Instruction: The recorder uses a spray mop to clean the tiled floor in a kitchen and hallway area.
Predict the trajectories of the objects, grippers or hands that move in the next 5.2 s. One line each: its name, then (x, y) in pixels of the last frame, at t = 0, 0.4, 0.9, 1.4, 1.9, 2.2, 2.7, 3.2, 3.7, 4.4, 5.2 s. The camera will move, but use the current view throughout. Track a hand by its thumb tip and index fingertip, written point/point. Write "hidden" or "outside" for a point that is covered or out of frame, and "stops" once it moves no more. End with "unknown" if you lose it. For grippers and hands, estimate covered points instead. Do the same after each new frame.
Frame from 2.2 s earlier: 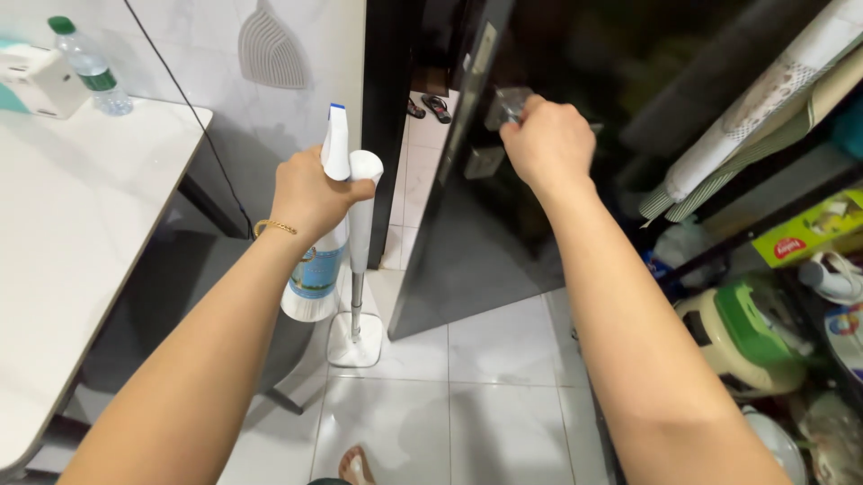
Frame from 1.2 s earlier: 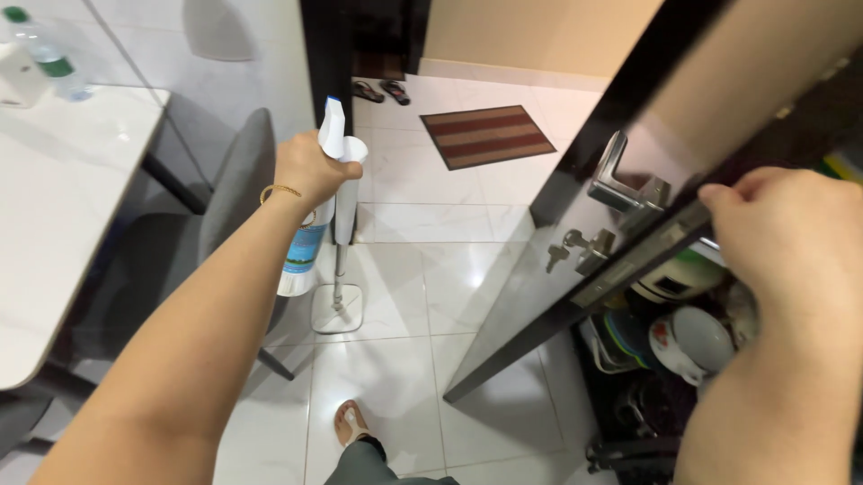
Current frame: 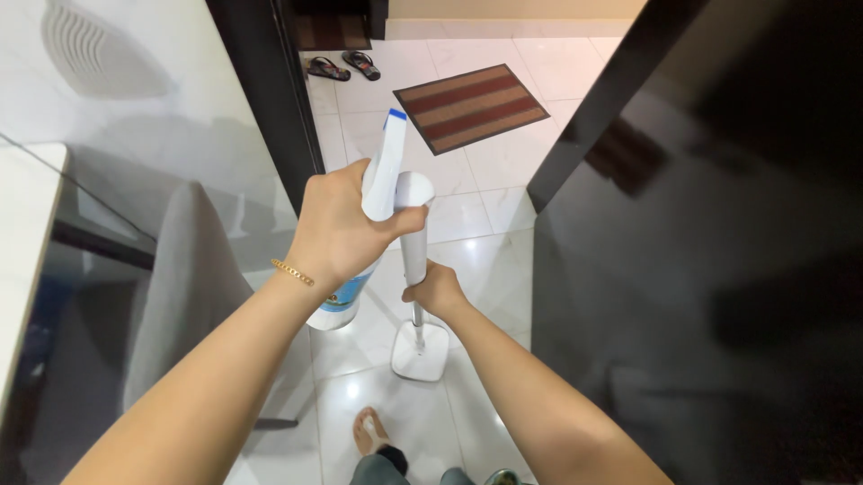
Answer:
spray bottle with blue nozzle: (379, 195) (343, 157) (387, 127) (466, 124) (437, 106) (405, 41) (414, 0) outside (463, 21) outside outside
white flat mop: (415, 263) (364, 233) (417, 185) (479, 155) (462, 144) (426, 101) (430, 43) (452, 52) (480, 68) (414, 15) outside
left hand: (421, 216)/(392, 196) (378, 172)/(350, 154) (425, 133)/(398, 122) (492, 126)/(473, 114) (458, 108)/(441, 100) (429, 46)/(410, 36) (429, 10)/outside outside (489, 24)/(471, 22) outside outside
right hand: (405, 299)/(412, 279) (347, 271)/(357, 256) (407, 237)/(409, 224) (469, 196)/(467, 188) (461, 181)/(462, 174) (420, 157)/(423, 145) (381, 87)/(391, 72) (437, 114)/(440, 111) (482, 113)/(481, 103) (408, 77)/(412, 72) (415, 24)/(411, 24)

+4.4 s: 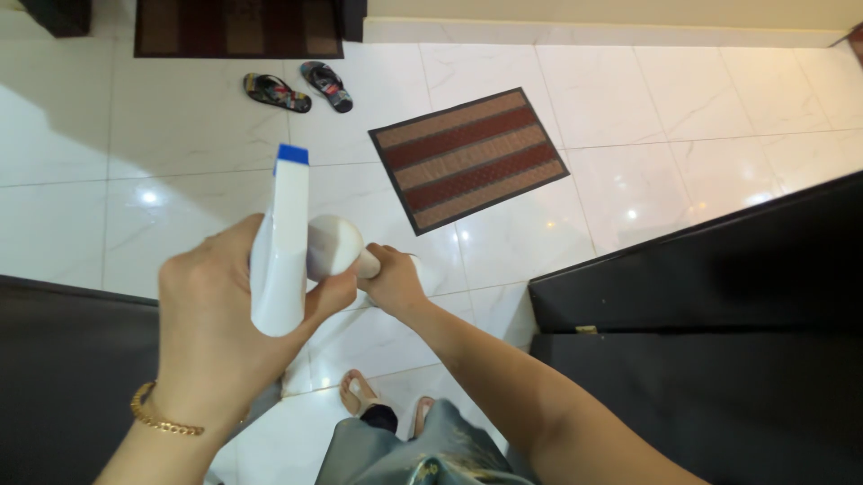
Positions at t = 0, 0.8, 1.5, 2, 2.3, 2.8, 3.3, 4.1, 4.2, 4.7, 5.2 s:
spray bottle with blue nozzle: (279, 269) (357, 181) (485, 151) (612, 179) (599, 168) (473, 125) (326, 154) (403, 212) (425, 223) (464, 258) (348, 145)
white flat mop: (353, 256) (391, 191) (514, 178) (604, 206) (583, 208) (480, 162) (377, 180) (456, 226) (478, 233) (504, 268) (412, 165)
left hand: (358, 276)/(307, 252) (419, 197)/(369, 173) (544, 168)/(510, 139) (633, 191)/(597, 173) (622, 190)/(587, 168) (504, 154)/(463, 132) (358, 188)/(309, 162) (412, 251)/(392, 218) (437, 263)/(424, 221) (478, 294)/(461, 259) (374, 184)/(350, 156)
right hand: (355, 280)/(363, 264) (365, 223)/(363, 194) (509, 207)/(512, 196) (572, 225)/(572, 209) (543, 233)/(546, 219) (418, 216)/(427, 200) (304, 242)/(306, 214) (405, 270)/(414, 243) (435, 277)/(445, 247) (480, 291)/(483, 271) (375, 246)/(399, 210)

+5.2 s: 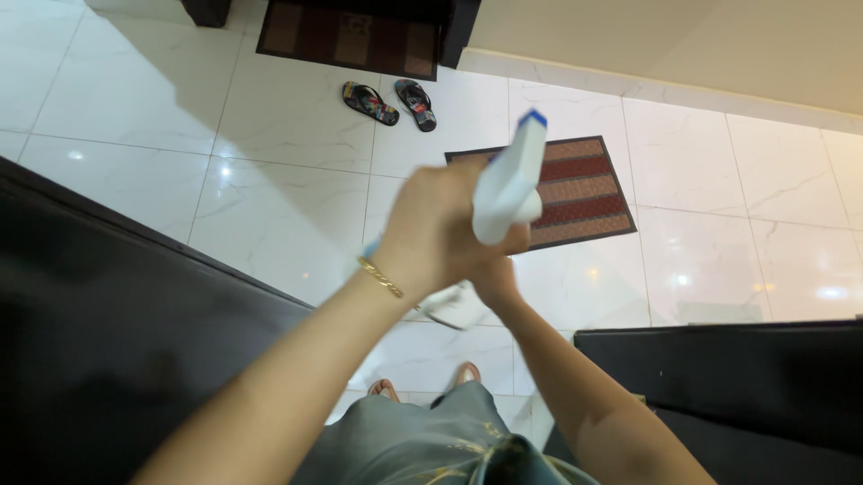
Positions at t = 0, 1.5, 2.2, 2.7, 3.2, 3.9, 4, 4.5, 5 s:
spray bottle with blue nozzle: (504, 191) (566, 7) outside outside outside outside outside outside outside
white flat mop: (527, 209) (562, 59) (464, 15) outside outside outside outside (475, 31) (537, 62)
left hand: (521, 232)/(503, 202) (577, 42)/(552, 17) outside outside outside outside outside outside (546, 12)/(531, 7)
right hand: (459, 272)/(486, 242) (484, 121)/(470, 113) (435, 110)/(438, 96) (381, 99)/(391, 98) (344, 61)/(356, 45) (367, 45)/(384, 26) (386, 59)/(399, 41) (461, 87)/(460, 75) (531, 111)/(531, 101)

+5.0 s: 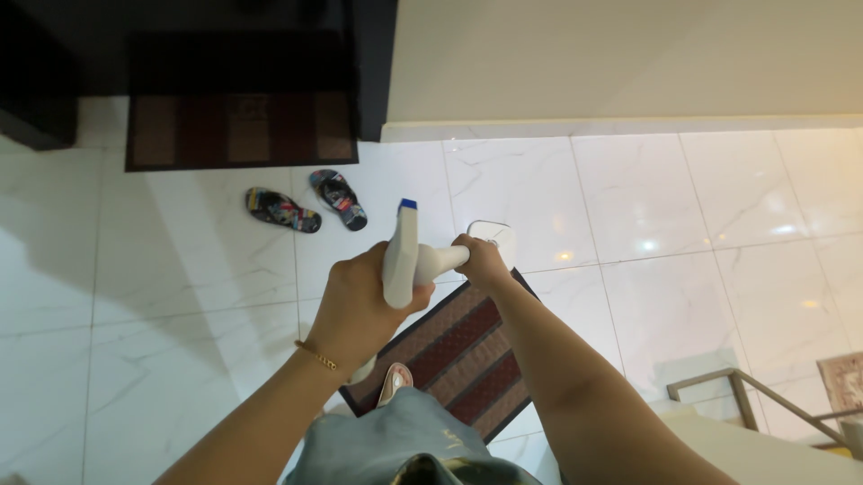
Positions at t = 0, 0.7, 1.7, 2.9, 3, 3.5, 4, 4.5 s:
spray bottle with blue nozzle: (399, 267) (191, 268) outside (448, 256) (459, 233) (433, 140) (458, 59) (500, 113)
white flat mop: (445, 257) (316, 268) (153, 276) (476, 259) (483, 250) (463, 197) (476, 151) (498, 195)
left hand: (430, 291)/(411, 268) (244, 300)/(227, 258) (41, 324)/(31, 244) (482, 293)/(494, 227) (495, 277)/(503, 216) (468, 197)/(482, 142) (495, 137)/(512, 88) (499, 168)/(541, 130)
right hand: (455, 267)/(453, 251) (331, 273)/(341, 259) (170, 303)/(172, 281) (467, 256)/(471, 245) (473, 249)/(479, 238) (461, 218)/(469, 208) (468, 192)/(477, 181) (490, 214)/(498, 215)

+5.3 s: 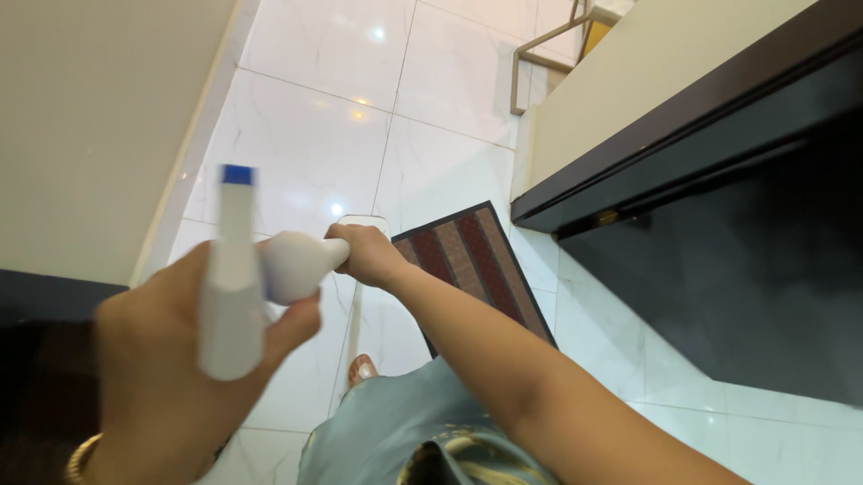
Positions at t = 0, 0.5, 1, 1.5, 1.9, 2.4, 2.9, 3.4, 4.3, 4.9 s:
spray bottle with blue nozzle: (232, 296) (183, 305) (280, 268) (359, 269) (381, 367) (303, 374) (393, 322) (504, 303) outside outside
white flat mop: (313, 259) (296, 263) (339, 247) (386, 243) (413, 287) (362, 296) (410, 270) (476, 244) outside outside
left hand: (317, 300)/(274, 256) (290, 295)/(250, 260) (364, 281)/(319, 243) (424, 291)/(401, 247) (419, 363)/(412, 304) (422, 354)/(402, 298) (450, 321)/(415, 265) (539, 295)/(499, 252) outside outside
right hand: (331, 264)/(327, 246) (325, 267)/(323, 247) (346, 260)/(346, 241) (380, 248)/(381, 238) (406, 262)/(398, 251) (368, 274)/(368, 262) (403, 256)/(398, 241) (451, 228)/(439, 217) outside outside

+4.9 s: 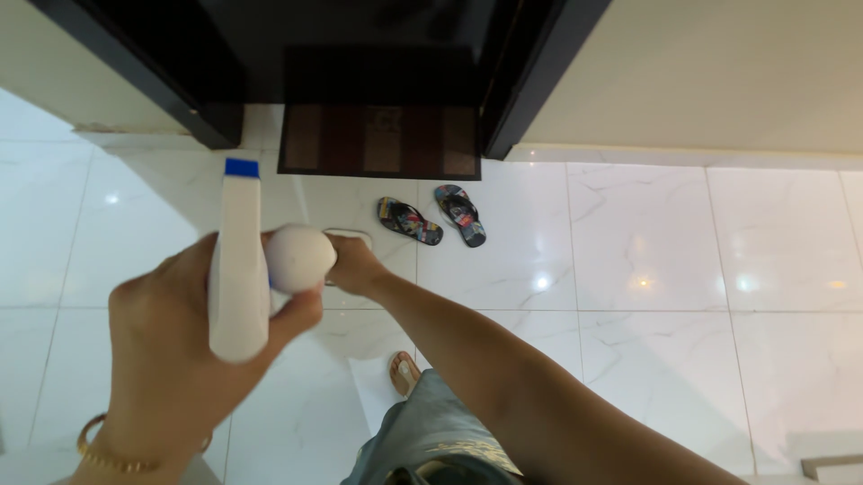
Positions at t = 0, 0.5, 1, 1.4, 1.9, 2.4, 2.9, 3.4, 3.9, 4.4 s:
spray bottle with blue nozzle: (239, 280) (227, 211) (408, 129) (513, 91) (614, 96) (663, 89) (601, 98) (441, 156) (150, 117) (4, 165)
white flat mop: (303, 259) (315, 216) (440, 166) (514, 144) (596, 148) (647, 137) (608, 130) (479, 165) (281, 154) (171, 181)
left hand: (311, 291)/(267, 250) (320, 219)/(267, 188) (481, 152)/(438, 106) (574, 113)/(541, 79) (657, 108)/(641, 75) (699, 102)/(693, 65) (634, 112)/(613, 94) (467, 164)/(439, 152) (209, 130)/(161, 110) (46, 190)/outside
right hand: (308, 273)/(305, 246) (336, 244)/(327, 223) (432, 199)/(431, 180) (491, 181)/(494, 166) (567, 181)/(565, 167) (603, 172)/(604, 155) (589, 162)/(590, 148) (483, 184)/(483, 177) (311, 210)/(318, 191) (167, 253)/(175, 236)

